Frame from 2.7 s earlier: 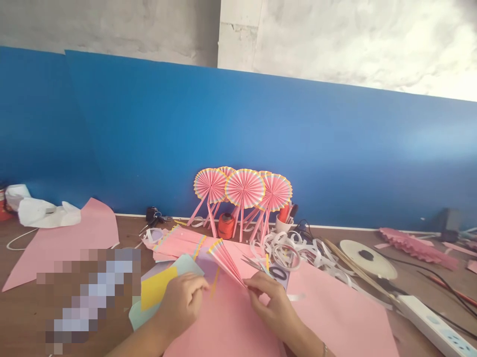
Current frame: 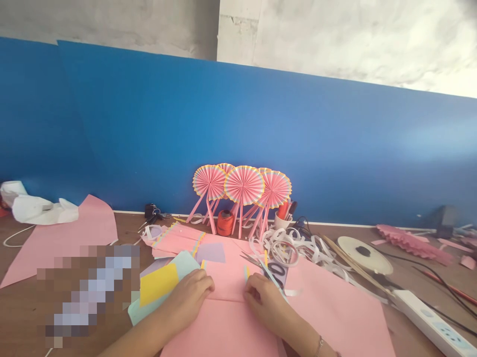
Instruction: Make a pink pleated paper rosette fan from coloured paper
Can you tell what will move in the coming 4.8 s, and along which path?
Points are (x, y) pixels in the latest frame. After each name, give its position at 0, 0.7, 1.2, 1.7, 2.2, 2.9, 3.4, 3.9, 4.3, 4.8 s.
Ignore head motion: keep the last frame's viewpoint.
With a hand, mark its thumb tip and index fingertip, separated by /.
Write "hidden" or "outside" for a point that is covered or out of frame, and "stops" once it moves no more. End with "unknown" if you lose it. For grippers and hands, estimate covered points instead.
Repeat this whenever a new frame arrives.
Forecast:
pink pleated paper with yellow edges: (226, 284) (224, 282) (220, 263) (226, 267) (230, 288) (229, 286) (229, 286) (230, 286) (229, 287) (225, 269)
left hand: (205, 287)/(212, 298) (191, 284)/(194, 301) (224, 278)/(227, 289) (214, 280)/(224, 273) (208, 303)/(214, 312) (210, 286)/(214, 297) (210, 287)/(214, 299) (210, 288)/(214, 299) (209, 295)/(216, 304) (197, 281)/(208, 288)
right hand: (254, 295)/(250, 299) (262, 308)/(248, 311) (247, 298)/(233, 291) (245, 294)/(231, 283) (253, 303)/(245, 307) (253, 290)/(248, 298) (254, 294)/(249, 299) (254, 295)/(248, 299) (251, 301)/(239, 305) (253, 291)/(240, 285)

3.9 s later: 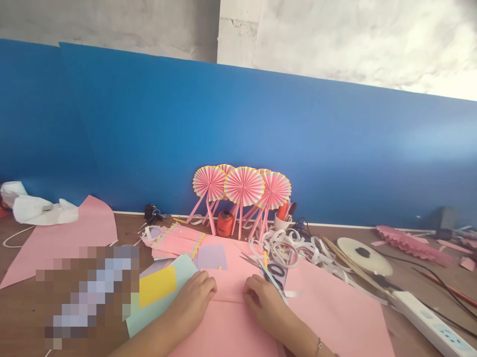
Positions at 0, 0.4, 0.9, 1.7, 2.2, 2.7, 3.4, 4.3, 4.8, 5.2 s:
pink pleated paper with yellow edges: (230, 288) (229, 288) (225, 270) (226, 271) (232, 290) (230, 289) (229, 289) (228, 289) (223, 270) (220, 269)
left hand: (210, 289)/(214, 301) (208, 296)/(216, 305) (197, 282)/(208, 289) (216, 284)/(226, 281) (214, 300)/(217, 311) (208, 290)/(217, 297) (207, 286)/(215, 294) (204, 294)/(212, 305) (201, 283)/(209, 295) (223, 283)/(226, 289)
right hand: (254, 296)/(248, 300) (251, 302)/(238, 307) (253, 293)/(240, 286) (245, 297)/(231, 287) (249, 303)/(244, 311) (255, 295)/(247, 301) (255, 294)/(248, 298) (254, 305)/(245, 308) (254, 293)/(241, 290) (241, 309)/(228, 302)

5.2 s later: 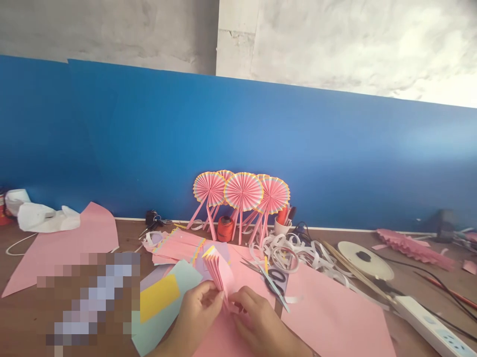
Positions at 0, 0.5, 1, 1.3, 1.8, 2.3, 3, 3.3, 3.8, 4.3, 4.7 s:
pink pleated paper with yellow edges: (221, 275) (228, 287) (232, 297) (233, 297) (232, 297) (231, 297) (231, 297) (230, 298) (222, 294) (218, 276) (229, 280)
left hand: (224, 289)/(226, 295) (219, 304)/(222, 309) (214, 303)/(220, 314) (215, 296)/(221, 303) (212, 294)/(218, 305) (209, 295)/(212, 304) (209, 293)/(214, 304) (211, 303)/(227, 302) (190, 286)/(197, 299) (229, 290)/(231, 295) (213, 288)/(222, 287)
right hand: (242, 316)/(229, 308) (242, 304)/(231, 302) (251, 305)/(242, 308) (252, 298)/(246, 307) (256, 299)/(249, 305) (256, 299)/(251, 301) (256, 299)/(249, 303) (248, 307)/(236, 306) (262, 310)/(246, 311) (242, 312)/(229, 306) (244, 316)/(229, 311)

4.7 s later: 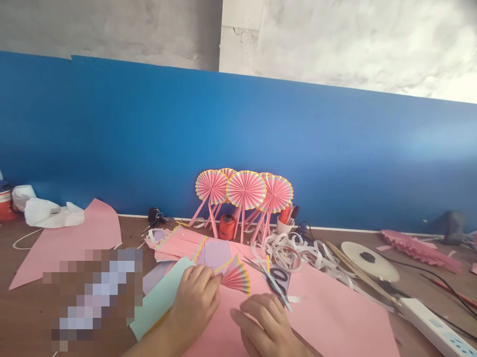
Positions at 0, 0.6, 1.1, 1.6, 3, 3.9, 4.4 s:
pink pleated paper with yellow edges: (230, 278) (230, 298) (230, 295) (231, 295) hidden hidden hidden
pink pleated paper with yellow edges: (183, 245) (183, 245) (183, 245) (183, 245) (187, 240) (219, 246) (220, 252)
left hand: (214, 286)/(223, 284) (207, 307)/(213, 317) (208, 292)/(214, 302) (205, 290)/(213, 301) (180, 252)/(188, 254) (223, 237)/(217, 245) (222, 238)/(223, 234)
right hand: (245, 314)/(230, 308) (253, 309)/(244, 310) (253, 295)/(242, 300) (255, 295)/(250, 297) unknown

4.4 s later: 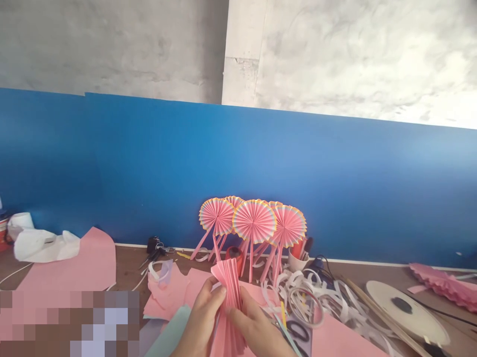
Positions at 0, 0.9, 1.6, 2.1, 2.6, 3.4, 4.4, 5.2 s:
pink pleated paper with yellow edges: hidden outside outside outside outside outside (244, 330) (237, 323)
pink pleated paper with yellow edges: (228, 307) (221, 310) (215, 303) (217, 295) (218, 295) (211, 293) (196, 287) (223, 321)
left hand: (230, 286)/(230, 278) (215, 274)/(217, 267) (202, 266)/(203, 256) (196, 262)/(200, 253) (203, 267)/(202, 268) (206, 263)/(205, 258) (190, 255)/(190, 252) (230, 282)/(234, 284)
right hand: (223, 304)/(221, 290) (231, 353)/(214, 348) (228, 343)/(222, 333) (228, 304)/(220, 314) (230, 320)/(217, 290) outside/(223, 318) (246, 321)/(241, 331) (229, 308)/(229, 309)

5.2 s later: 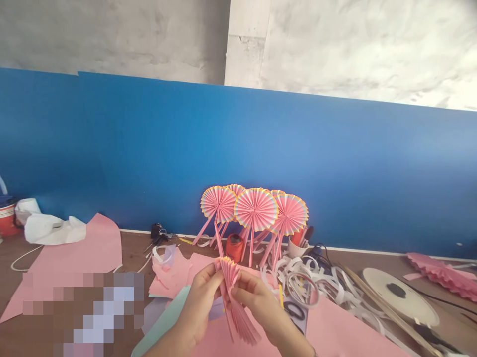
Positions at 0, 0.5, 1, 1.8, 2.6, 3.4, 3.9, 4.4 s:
pink pleated paper with yellow edges: (238, 302) (239, 307) (239, 305) (239, 301) (228, 274) (225, 275) (226, 277) (236, 273)
pink pleated paper with yellow edges: (224, 300) (223, 295) (230, 301) (234, 298) (224, 276) (222, 276) (223, 279) (233, 276)
left hand: (231, 266)/(235, 268) (225, 259)/(226, 267) (230, 267)/(234, 263) (227, 264)/(232, 262) (206, 248)/(209, 244) (206, 248)/(211, 242) (210, 252)/(213, 244) (223, 263)/(220, 242)
right hand: (229, 289)/(230, 289) (230, 287)/(226, 289) (226, 287)/(228, 291) (226, 279)/(228, 297) (238, 284)/(239, 299) (237, 290)/(234, 303) (241, 297)/(237, 311) (255, 285)/(253, 296)

